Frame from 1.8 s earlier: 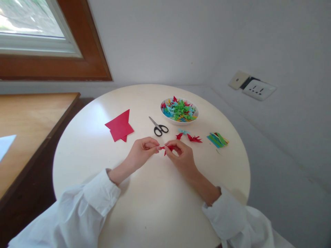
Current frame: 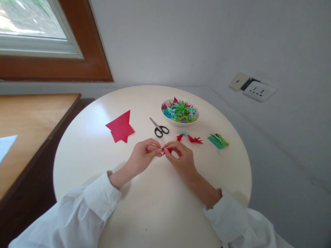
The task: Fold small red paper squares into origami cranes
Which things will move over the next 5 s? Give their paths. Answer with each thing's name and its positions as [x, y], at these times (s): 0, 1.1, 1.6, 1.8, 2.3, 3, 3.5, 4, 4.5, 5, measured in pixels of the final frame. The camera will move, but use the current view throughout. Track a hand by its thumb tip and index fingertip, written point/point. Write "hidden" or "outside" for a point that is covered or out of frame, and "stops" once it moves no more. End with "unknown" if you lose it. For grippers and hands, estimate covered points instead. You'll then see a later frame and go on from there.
small red origami crane: [166, 150] [164, 152] [164, 151] [163, 151] [163, 151] [163, 149] [159, 148] [156, 148] stops
left hand: [163, 150]/[161, 150] [162, 150]/[160, 151] [162, 151]/[159, 151] [161, 151]/[159, 150] [159, 151]/[157, 148] [160, 148]/[158, 144] [160, 149]/[160, 148] [159, 149]/[161, 147] [157, 150]/[161, 148] [157, 150]/[159, 149]

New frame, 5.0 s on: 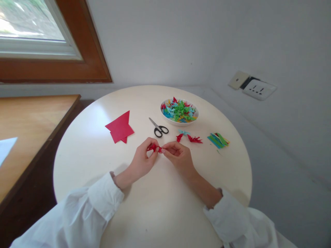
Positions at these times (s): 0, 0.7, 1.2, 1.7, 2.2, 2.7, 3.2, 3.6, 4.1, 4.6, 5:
small red origami crane: [155, 147] [155, 148] [155, 148] [154, 148] [154, 148] [154, 148] [155, 148] [159, 147] [160, 148] [160, 146] [163, 145]
left hand: [156, 150]/[158, 149] [156, 151]/[158, 150] [156, 151]/[158, 150] [156, 150]/[156, 149] [156, 149]/[156, 149] [157, 149]/[156, 148] [158, 150]/[157, 149] [159, 149]/[159, 145] [162, 147]/[160, 145] [162, 145]/[158, 142] [160, 148]/[161, 144]
right hand: [161, 150]/[164, 148] [162, 151]/[164, 149] [163, 151]/[164, 150] [162, 149]/[164, 148] [161, 149]/[164, 149] [162, 148]/[164, 149] [162, 150]/[164, 148] [163, 148]/[167, 146] [164, 148]/[164, 146] [164, 149]/[161, 148] [167, 146]/[166, 147]

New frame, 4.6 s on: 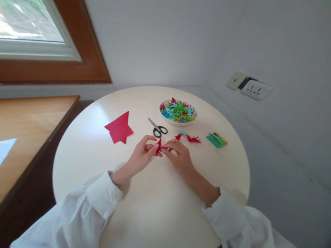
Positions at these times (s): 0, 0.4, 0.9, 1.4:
left hand: [161, 145]/[157, 142] [159, 148]/[160, 145] [157, 149]/[159, 150] [158, 143]/[158, 144]

